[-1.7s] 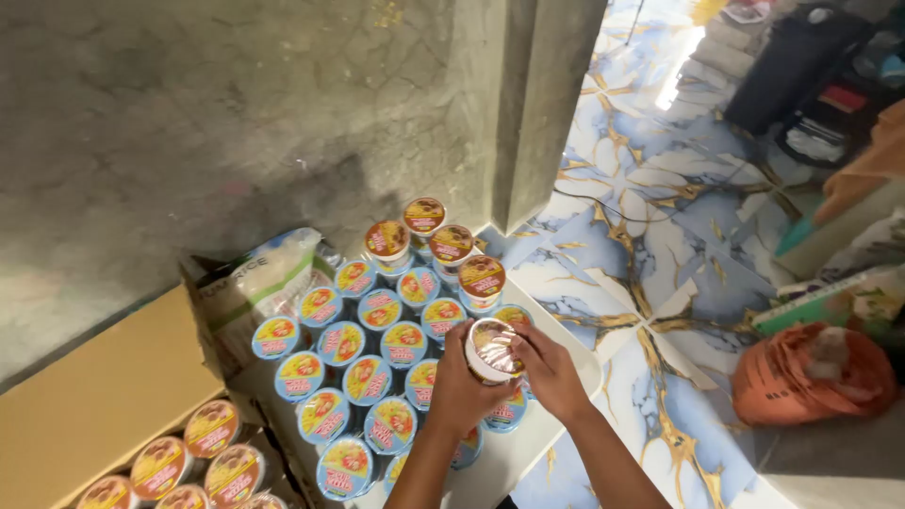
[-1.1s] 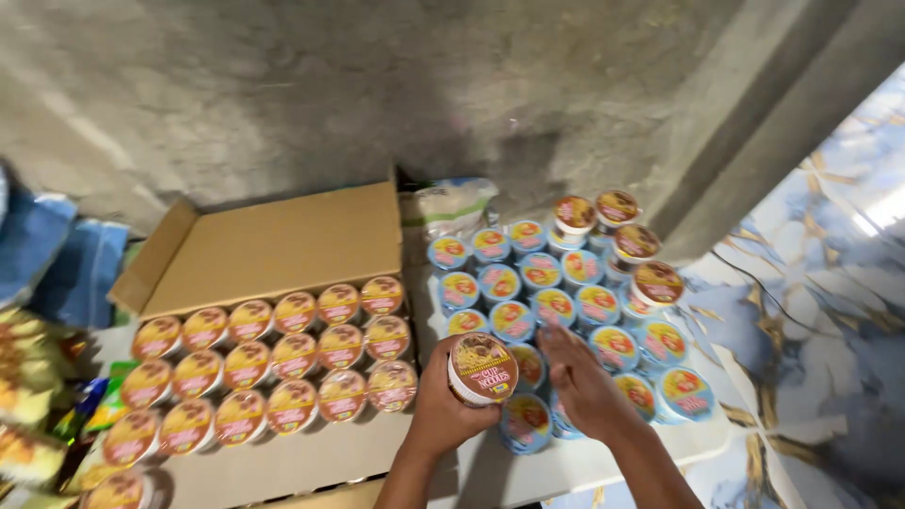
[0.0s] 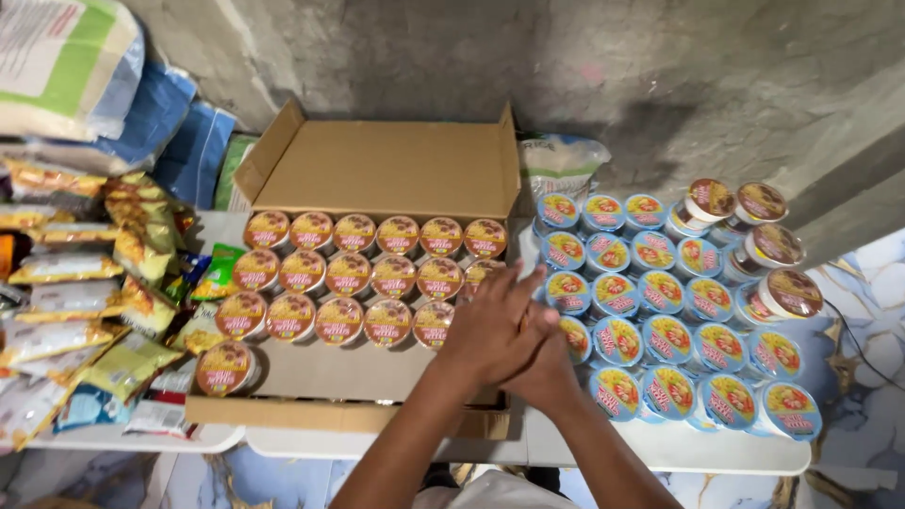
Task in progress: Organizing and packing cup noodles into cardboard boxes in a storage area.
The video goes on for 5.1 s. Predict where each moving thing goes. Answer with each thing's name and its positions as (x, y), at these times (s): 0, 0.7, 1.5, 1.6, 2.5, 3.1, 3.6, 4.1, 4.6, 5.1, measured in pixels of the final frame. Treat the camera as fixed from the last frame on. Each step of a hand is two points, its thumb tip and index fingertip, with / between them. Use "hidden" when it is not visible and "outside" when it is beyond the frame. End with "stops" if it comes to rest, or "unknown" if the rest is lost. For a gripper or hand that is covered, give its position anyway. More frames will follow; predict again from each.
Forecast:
brown-lidded noodle cup: (518, 339) (495, 324) (475, 328) (473, 328) (410, 335) (393, 333) (273, 342) (247, 359) (296, 363) (304, 366)
left hand: (551, 319)/(538, 272) (523, 379)/(494, 291) (437, 315)/(474, 295) (425, 313)/(471, 297) (359, 333)/(395, 301) (348, 322)/(383, 298) (234, 335)/(266, 310) (212, 361)/(232, 329) (231, 374)/(226, 347) (236, 379)/(234, 357)
right hand: (479, 360)/(497, 310) (532, 345)/(518, 286) (506, 305)/(484, 283) (508, 304)/(480, 292) (447, 325)/(440, 294) (440, 325)/(409, 293) (317, 334)/(298, 305) (259, 351)/(276, 332) (296, 357)/(313, 342) (298, 368)/(331, 359)

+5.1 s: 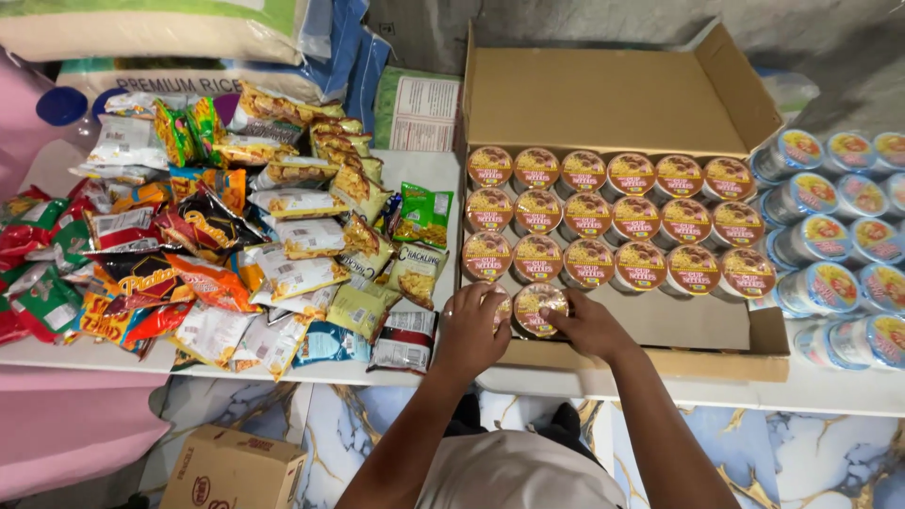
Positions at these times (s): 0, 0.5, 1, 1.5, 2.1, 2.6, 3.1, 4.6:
brown-lidded noodle cup: (539, 311) (538, 310) (538, 307) (537, 307) (537, 309) (539, 308) (540, 310) (495, 319)
left hand: (505, 320)/(504, 298) (515, 320)/(504, 297) (514, 315)/(503, 294) (514, 315)/(503, 294) (515, 316)/(504, 294) (515, 316)/(504, 295) (511, 326)/(501, 297) (850, 315)/(867, 276)
right hand: (544, 312)/(560, 305) (541, 313)/(550, 310) (541, 310)/(552, 303) (539, 310)/(550, 304) (540, 310)/(550, 305) (540, 307)/(553, 298) (530, 329)/(568, 283) (882, 316)/outside

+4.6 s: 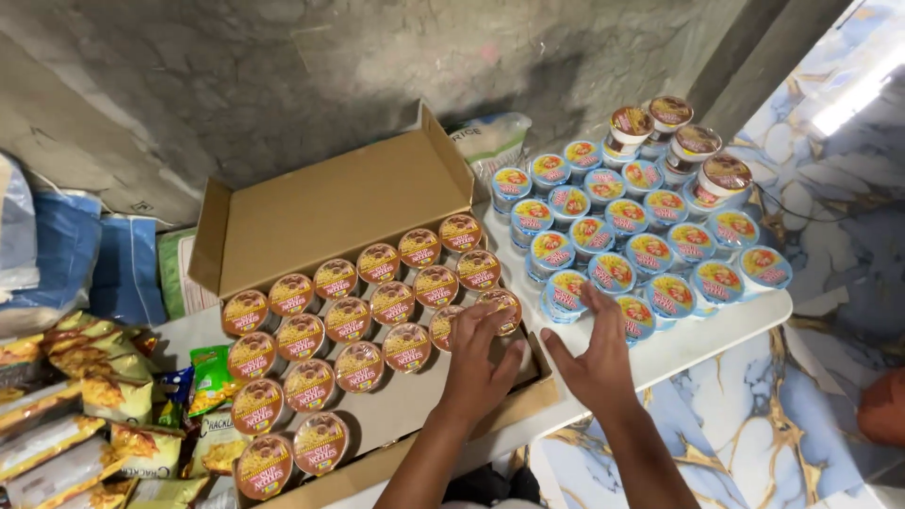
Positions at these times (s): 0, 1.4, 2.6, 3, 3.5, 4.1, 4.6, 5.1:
brown-lidded noodle cup: (721, 180) (713, 183) (434, 348) (361, 394) (347, 410) (360, 388) (312, 403) (279, 418)
left hand: (518, 345)/(510, 307) (681, 201)/(656, 188) (469, 342)/(425, 307) (410, 393)/(356, 361) (401, 408)/(350, 370) (387, 371)/(337, 347) (302, 375)/(314, 365) (273, 386)/(283, 369)
right hand: (545, 332)/(589, 285) (683, 216)/(732, 175) (450, 402)/(411, 337) (415, 342)/(399, 294) (404, 349)/(393, 320) (394, 327)/(369, 350) (349, 351)/(333, 358) (321, 371)/(304, 372)

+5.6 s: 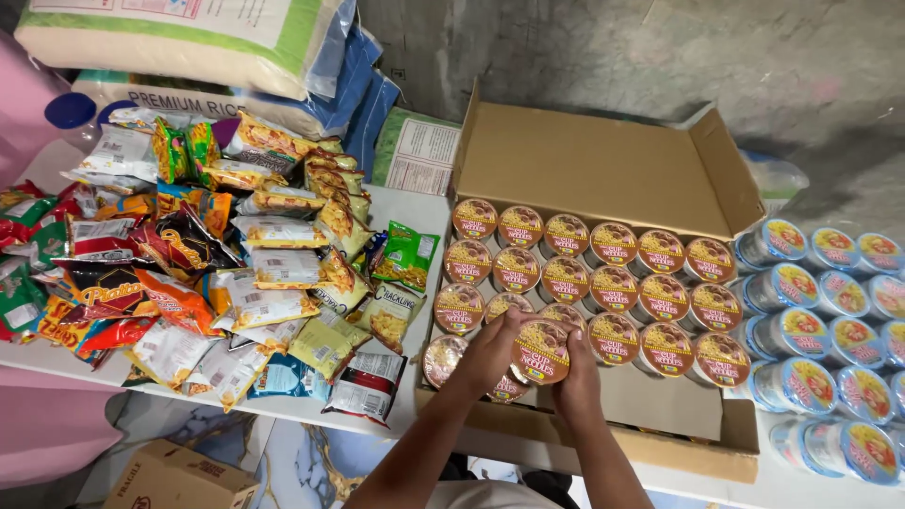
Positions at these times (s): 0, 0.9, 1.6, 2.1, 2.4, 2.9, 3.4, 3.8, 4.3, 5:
brown-lidded noodle cup: (542, 352) (536, 362) (576, 374) (569, 382) (567, 386) stops
left hand: (520, 317)/(537, 319) (526, 331)/(536, 329) (537, 362)/(536, 338) (548, 395)/(554, 359) (550, 395)/(552, 362) (548, 399)/(548, 364) (589, 384)/(584, 358) (804, 371)/(803, 345) outside/(888, 238) outside/(902, 239)
right hand: (580, 332)/(557, 318) (548, 362)/(543, 333) (575, 410)/(594, 342) (576, 417)/(578, 356) (573, 422)/(571, 363) (571, 422)/(569, 362) (609, 406)/(607, 380) (826, 373)/(841, 350) (885, 299)/outside (892, 280)/outside

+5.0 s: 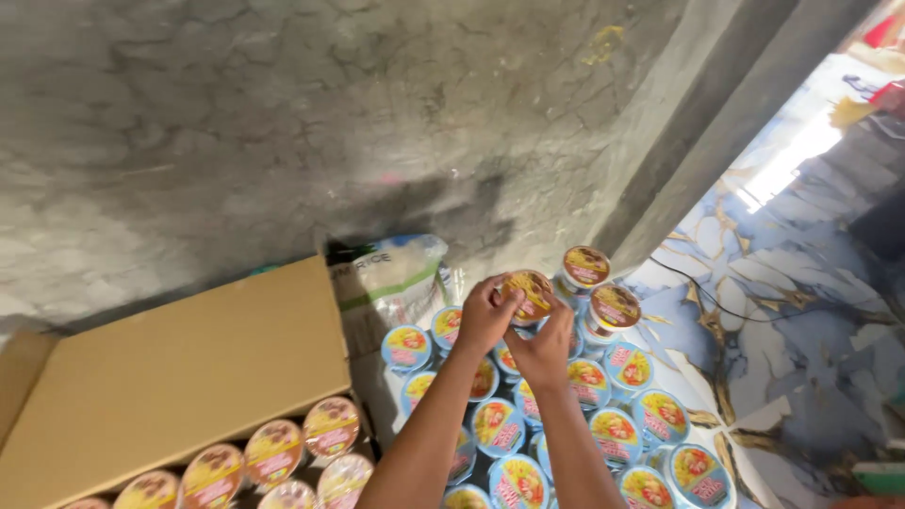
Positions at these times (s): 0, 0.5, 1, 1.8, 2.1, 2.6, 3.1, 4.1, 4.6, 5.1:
brown-lidded noodle cup: (526, 298) (368, 476) outside outside outside outside outside outside outside outside
left hand: (519, 295)/(502, 275) outside/(348, 447) outside outside outside outside outside outside outside outside
right hand: (508, 323)/(546, 294) (386, 490)/(403, 414) outside outside outside outside outside outside outside outside

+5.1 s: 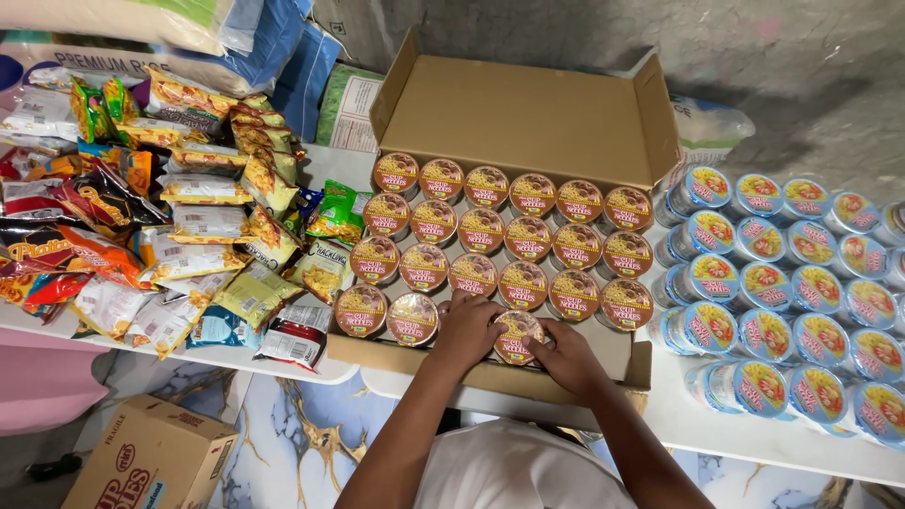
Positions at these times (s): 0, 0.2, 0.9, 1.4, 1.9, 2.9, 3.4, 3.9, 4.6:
brown-lidded noodle cup: (516, 338) (516, 338) (521, 333) (527, 334) hidden hidden hidden hidden (538, 333)
brown-lidded noodle cup: hidden hidden hidden hidden outside outside outside outside (688, 332)
left hand: (505, 332)/(502, 315) (505, 331)/(502, 314) (509, 326)/(509, 303) (515, 329)/(512, 299) (608, 291)/(604, 268) (898, 246)/(858, 228) (899, 264)/(879, 243) outside (639, 322)/(629, 311)
right hand: (525, 342)/(530, 326) (526, 340)/(529, 330) (532, 337)/(532, 329) (535, 336)/(540, 327) (635, 341)/(630, 323) outside outside outside (662, 334)/(662, 321)

